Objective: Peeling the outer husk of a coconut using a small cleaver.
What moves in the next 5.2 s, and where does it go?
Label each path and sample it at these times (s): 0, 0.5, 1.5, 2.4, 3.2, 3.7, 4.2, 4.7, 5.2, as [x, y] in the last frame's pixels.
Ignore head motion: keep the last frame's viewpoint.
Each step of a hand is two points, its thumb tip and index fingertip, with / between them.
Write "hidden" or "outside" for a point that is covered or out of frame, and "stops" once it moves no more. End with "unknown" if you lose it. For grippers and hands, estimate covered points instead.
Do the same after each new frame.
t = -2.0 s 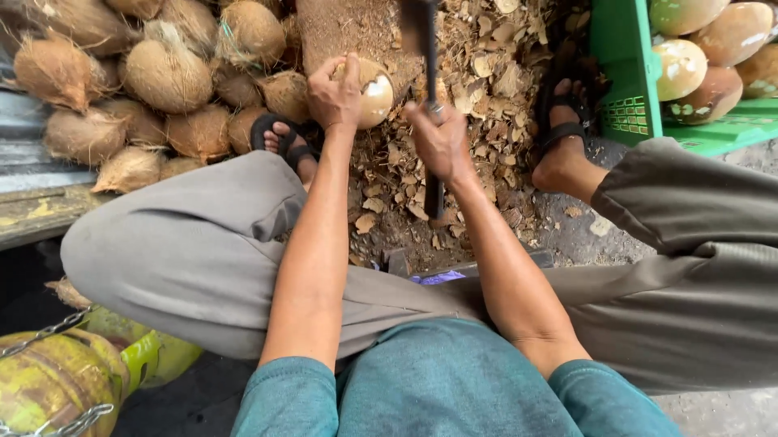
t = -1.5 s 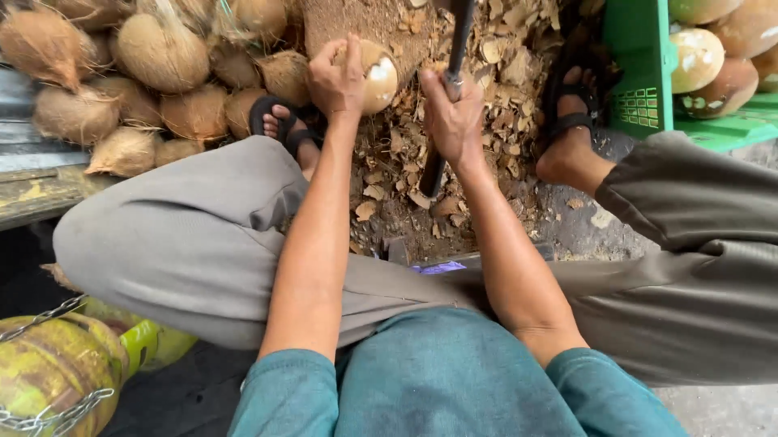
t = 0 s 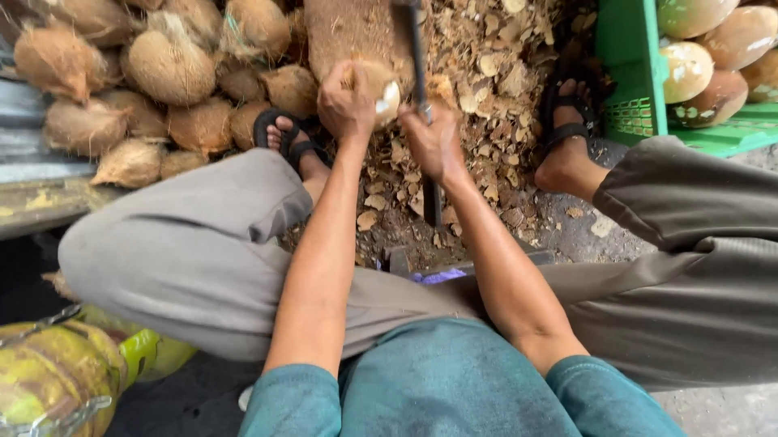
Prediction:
partly peeled coconut: [368, 93] [367, 93] [366, 95] [359, 93] [366, 83] [368, 85] [364, 77] [369, 93] [360, 88]
small black-handled cleaver: [423, 107] [440, 96] [431, 102] [421, 118] [416, 117] [435, 93] [428, 91] [434, 107] [422, 134]
left hand: [361, 59]/[359, 63] [349, 62]/[354, 62] [334, 77]/[338, 70] [351, 58]/[347, 62] [349, 49]/[361, 62] [355, 55]/[363, 64] [350, 60]/[356, 62] [366, 64]/[349, 64] [353, 64]/[342, 57]
right hand: [403, 108]/[417, 129] [411, 100]/[426, 125] [407, 108]/[414, 130] [403, 122]/[412, 140] [400, 109]/[413, 134] [408, 95]/[429, 121] [407, 102]/[422, 129] [412, 113]/[423, 130] [401, 131]/[413, 135]

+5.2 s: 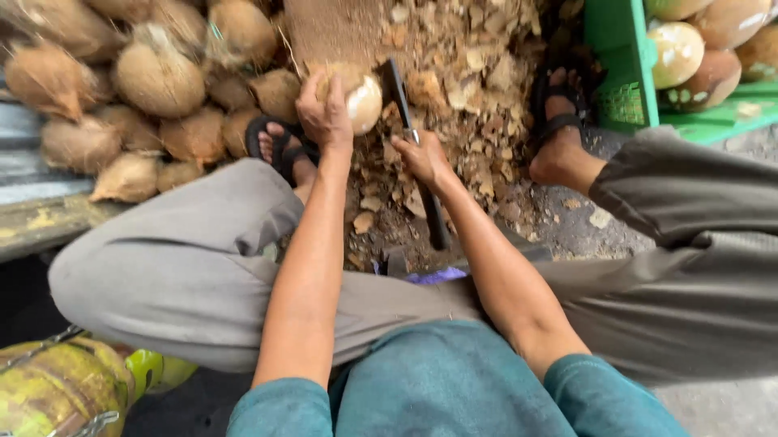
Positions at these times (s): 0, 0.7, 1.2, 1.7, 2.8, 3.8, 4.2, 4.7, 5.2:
small black-handled cleaver: [413, 140] [438, 91] [433, 109] [430, 123] [434, 96] [411, 127] [412, 132] [400, 140] [408, 120]
left hand: [340, 76]/[329, 68] [339, 64]/[346, 82] [342, 67]/[346, 83] [336, 70]/[331, 71] [341, 88]/[331, 70] [329, 85]/[325, 76] [334, 88]/[328, 75] [323, 84]/[322, 73] [317, 75]/[329, 80]
right hand: [393, 139]/[405, 141] [404, 99]/[413, 120] [407, 100]/[411, 120] [408, 119]/[416, 136] [404, 94]/[414, 116] [393, 125]/[402, 140] [396, 134]/[403, 142] [385, 144]/[393, 154] [387, 123]/[399, 138]

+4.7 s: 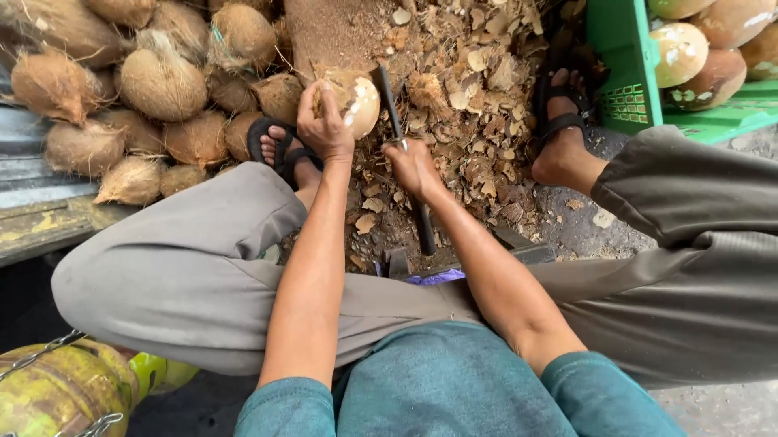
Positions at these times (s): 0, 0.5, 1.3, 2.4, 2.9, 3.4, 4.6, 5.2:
partly peeled coconut: [348, 104] [351, 108] [354, 111] [355, 100] [367, 96] [368, 93] [365, 107] [362, 102]
small black-handled cleaver: [402, 147] [411, 128] [417, 146] [413, 140] [443, 112] [422, 130] [438, 105] [420, 136]
left hand: [326, 93]/[325, 82] [320, 84]/[332, 88] [332, 84]/[342, 87] [338, 74]/[328, 89] [353, 56]/[354, 76] [357, 55]/[356, 76] [357, 84]/[352, 83] [350, 80]/[346, 78]
right hand: [388, 151]/[396, 161] [390, 131]/[402, 146] [399, 131]/[412, 149] [393, 144]/[405, 161] [418, 110]/[427, 131] [405, 119]/[417, 139] [409, 107]/[417, 129] [401, 128]/[412, 149]

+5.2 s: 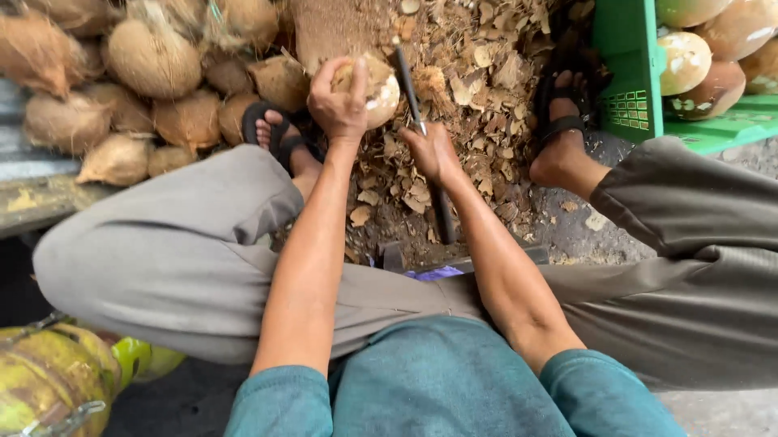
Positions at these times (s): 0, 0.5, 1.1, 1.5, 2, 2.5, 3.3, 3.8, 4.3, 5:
partly peeled coconut: [366, 92] [357, 105] [356, 102] [357, 100] [355, 99] [362, 91] [369, 95] [357, 103] stops
small black-handled cleaver: [423, 131] [433, 109] [427, 113] [415, 134] [414, 142] [445, 98] [454, 100] [435, 112] [426, 112] [419, 137]
left hand: [355, 69]/[351, 67] [357, 70]/[344, 76] [350, 70]/[347, 70] [351, 72]/[342, 72] [350, 72]/[343, 73] [348, 47]/[350, 68] [360, 53]/[359, 76] [338, 62]/[341, 81] [329, 62]/[341, 82] [335, 66]/[344, 76]
right hand: [404, 121]/[413, 144] [410, 105]/[426, 125] [400, 113]/[414, 131] [394, 133]/[405, 147] [398, 140]/[400, 147] [418, 95]/[428, 116] [422, 100]/[429, 122] [412, 108]/[422, 131] [398, 112]/[411, 135] [400, 131]/[411, 151]

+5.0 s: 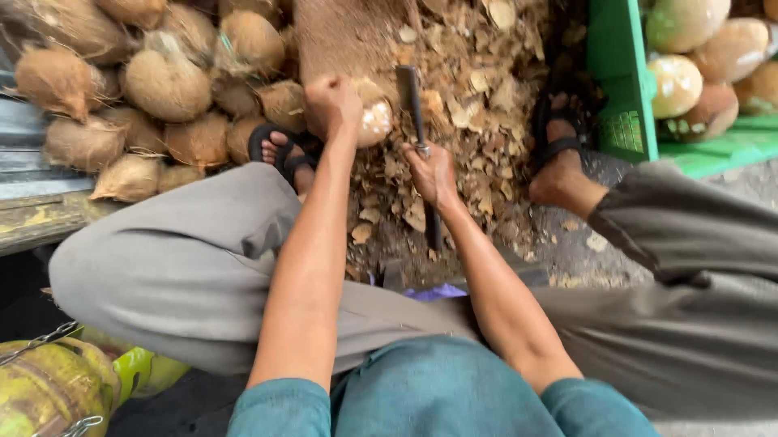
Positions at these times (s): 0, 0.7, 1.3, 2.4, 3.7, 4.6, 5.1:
partly peeled coconut: [361, 112] [366, 112] [364, 100] [366, 114] [336, 118] [384, 101] [381, 97]
small black-handled cleaver: [423, 149] [417, 149] [445, 108] [423, 146] [400, 160] [453, 119] [471, 108]
left hand: [342, 81]/[351, 90] [344, 76]/[355, 95] [344, 74]/[352, 91] [346, 72]/[349, 84] [308, 84]/[319, 106] [374, 56]/[380, 76] [369, 64]/[372, 84]
right hand: [404, 143]/[415, 163] [407, 138]/[413, 158] [417, 124]/[426, 145] [415, 132]/[418, 151] [386, 156]/[396, 171] [424, 118]/[436, 140] [438, 110]/[433, 126]

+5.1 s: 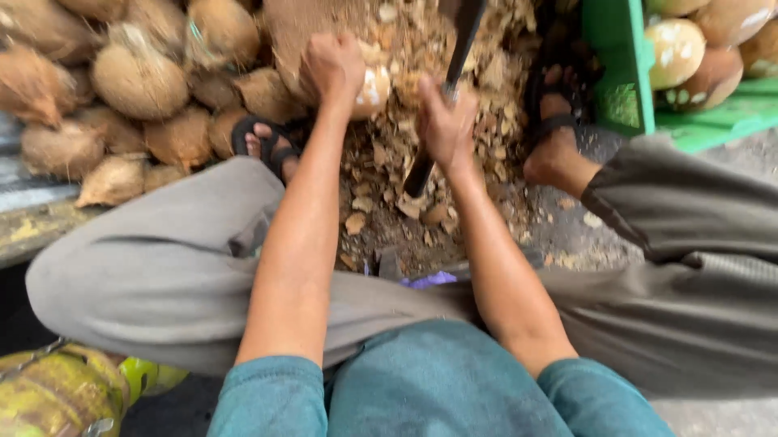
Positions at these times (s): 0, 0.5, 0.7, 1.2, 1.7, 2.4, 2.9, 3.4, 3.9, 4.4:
partly peeled coconut: [359, 83] [348, 99] [348, 88] [348, 92] [339, 89] [340, 88] [347, 89] [344, 81] [325, 103] [340, 91]
small black-handled cleaver: [450, 87] [431, 103] [408, 118] [419, 104] [402, 130] [429, 98] [428, 107] [403, 132] [406, 116] [422, 96]
left hand: [342, 48]/[347, 70] [326, 51]/[331, 83] [322, 47]/[333, 72] [320, 53]/[330, 70] [314, 59]/[322, 72] [336, 42]/[333, 72] [332, 44]/[334, 78] [332, 43]/[333, 76] [313, 61]/[302, 58] [324, 45]/[328, 81]
right hand: [415, 93]/[412, 110] [405, 94]/[411, 117] [385, 114]/[400, 134] [393, 103]/[406, 125] [383, 139]/[394, 154] [403, 100]/[417, 125] [396, 103]/[402, 126] [386, 120]/[395, 139] [387, 106]/[395, 125] [393, 97]/[403, 119]

